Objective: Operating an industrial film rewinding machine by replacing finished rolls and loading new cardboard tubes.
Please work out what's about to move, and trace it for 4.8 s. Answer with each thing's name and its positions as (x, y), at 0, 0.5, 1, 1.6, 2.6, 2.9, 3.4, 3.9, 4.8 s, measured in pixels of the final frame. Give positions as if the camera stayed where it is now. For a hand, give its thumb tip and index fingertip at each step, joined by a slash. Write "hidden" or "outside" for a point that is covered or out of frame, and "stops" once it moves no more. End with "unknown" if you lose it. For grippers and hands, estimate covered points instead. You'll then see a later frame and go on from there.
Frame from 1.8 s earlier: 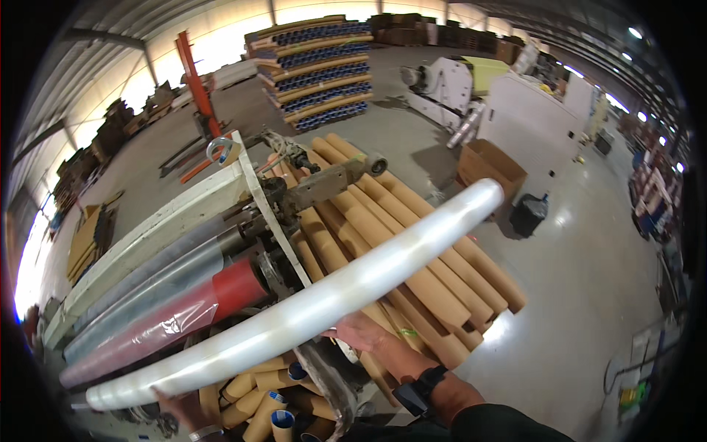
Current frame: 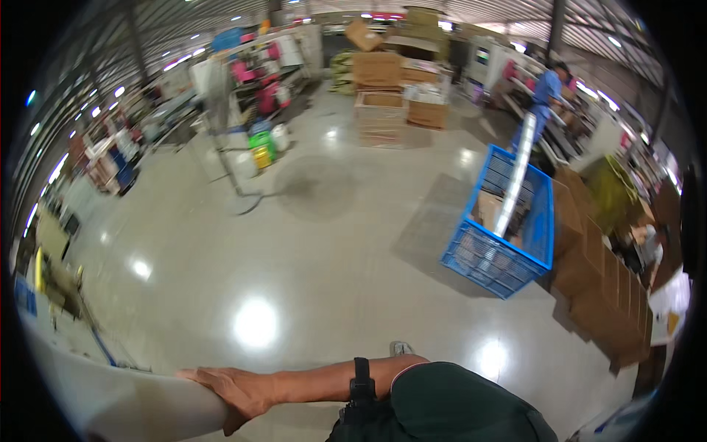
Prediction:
finished roll of clear film: (149, 407) (399, 147) (466, 183) (500, 164) hidden hidden hidden hidden (560, 275)
left hand: (90, 409)/(66, 369) (387, 303)/(362, 278) (394, 283)/(380, 259) (491, 192)/(482, 179) outside outside outside (516, 388)/(512, 398) unknown
right hand: (236, 430)/(179, 372) (403, 220)/(389, 210) (464, 193)/(457, 197) (498, 192)/(495, 197) (356, 254)/(355, 255) (291, 301)/(293, 301) outside unknown

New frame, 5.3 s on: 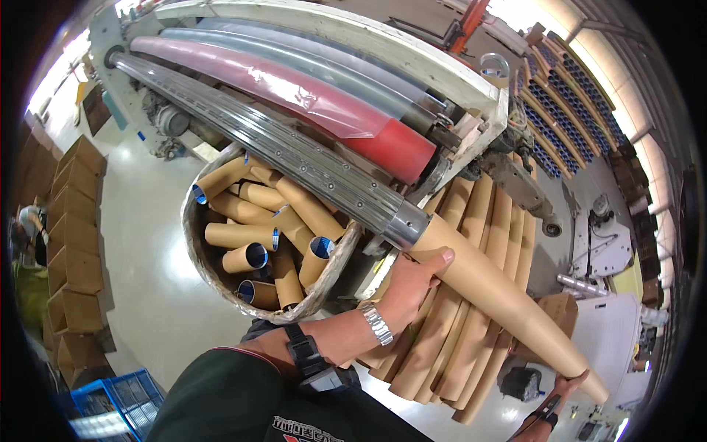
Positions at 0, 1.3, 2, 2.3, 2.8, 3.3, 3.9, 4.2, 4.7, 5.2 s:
long cardboard tube: (508, 304) (244, 136) (164, 77) (165, 77) (158, 79) (144, 75) (124, 67) stops
short cardboard tube: (316, 262) (283, 240) (488, 333) (440, 263) (330, 176) (195, 115) (129, 59) stops
left hand: (450, 251)/(442, 245) (191, 194)/(188, 169) (214, 129)/(225, 89) (215, 125)/(225, 89) (210, 130)/(220, 91) (116, 183)/(117, 162) (92, 113)/(89, 107) (81, 99)/(77, 96) (90, 74)/(87, 70) (90, 72)/(88, 72)
right hand: (581, 369)/(584, 363) (250, 275)/(260, 237) (472, 366)/(503, 332) (432, 287)/(450, 241) (323, 206)/(334, 152) (230, 145)/(240, 91) (129, 77)/(143, 57) (147, 36)/(157, 26) (154, 40)/(167, 36) (150, 46)/(163, 35)

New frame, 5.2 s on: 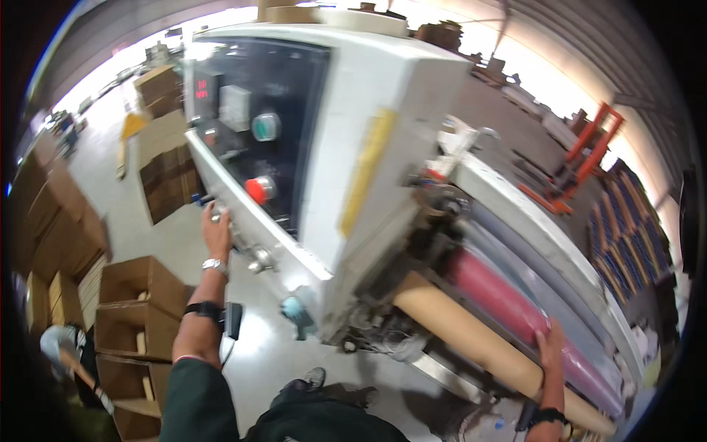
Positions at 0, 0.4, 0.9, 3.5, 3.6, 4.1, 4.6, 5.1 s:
left hand: (218, 212)/(208, 204) (188, 200)/(193, 202) (214, 226)/(218, 220) unknown
right hand: (536, 333)/(550, 318) (533, 331)/(550, 314) (533, 332)/(550, 314) (401, 415)/(410, 406) (402, 412)/(410, 404) (385, 438)/(391, 435) outside outside

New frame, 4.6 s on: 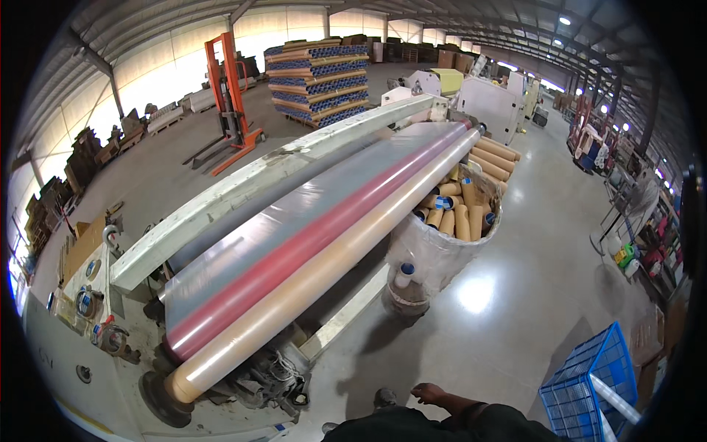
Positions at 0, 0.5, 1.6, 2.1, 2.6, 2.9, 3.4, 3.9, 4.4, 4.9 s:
left hand: outside (324, 425)/(317, 423) (333, 417)/(336, 414) (370, 368)/(364, 368) (391, 345)/(384, 348) (405, 311)/(400, 313) (407, 309)/(401, 311) (448, 315)/(442, 316) (464, 321)/(454, 323) (467, 314)/(456, 318)
right hand: (412, 392)/(413, 393) (453, 379)/(452, 379) (452, 374)/(451, 377) (488, 354)/(485, 357) (496, 333)/(493, 337) (503, 314)/(501, 319) (502, 278)/(500, 284) (498, 240)/(496, 245) (494, 257)/(494, 260) (490, 252)/(489, 257)

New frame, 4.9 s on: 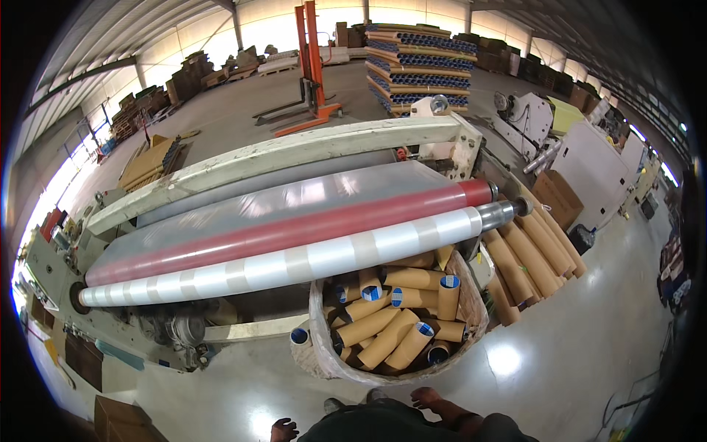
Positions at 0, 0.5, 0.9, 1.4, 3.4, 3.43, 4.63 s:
left hand: (292, 425)/(288, 418) (298, 436)/(294, 432) outside/(305, 437) outside outside outside outside
right hand: (411, 394)/(410, 396) (414, 400)/(412, 400) (421, 397)/(420, 399) (426, 394)/(425, 396) (311, 402)/(316, 400) (307, 400)/(312, 397) (235, 402)/(240, 400)

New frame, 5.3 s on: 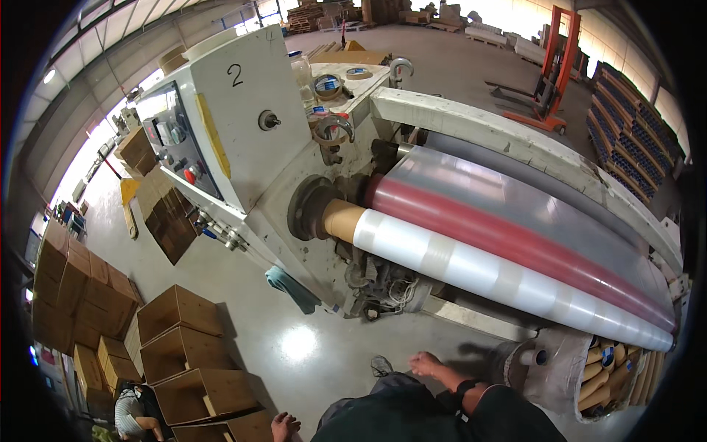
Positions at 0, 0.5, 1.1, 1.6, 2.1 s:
left hand: (289, 416)/(289, 413) (281, 378)/(284, 374) (283, 346)/(284, 340) (279, 355)/(283, 348) (276, 343)/(279, 339)
right hand: (408, 364)/(409, 363) (417, 383)/(418, 384) (391, 409)/(390, 409) (390, 406)/(389, 405) (367, 418)/(366, 417)

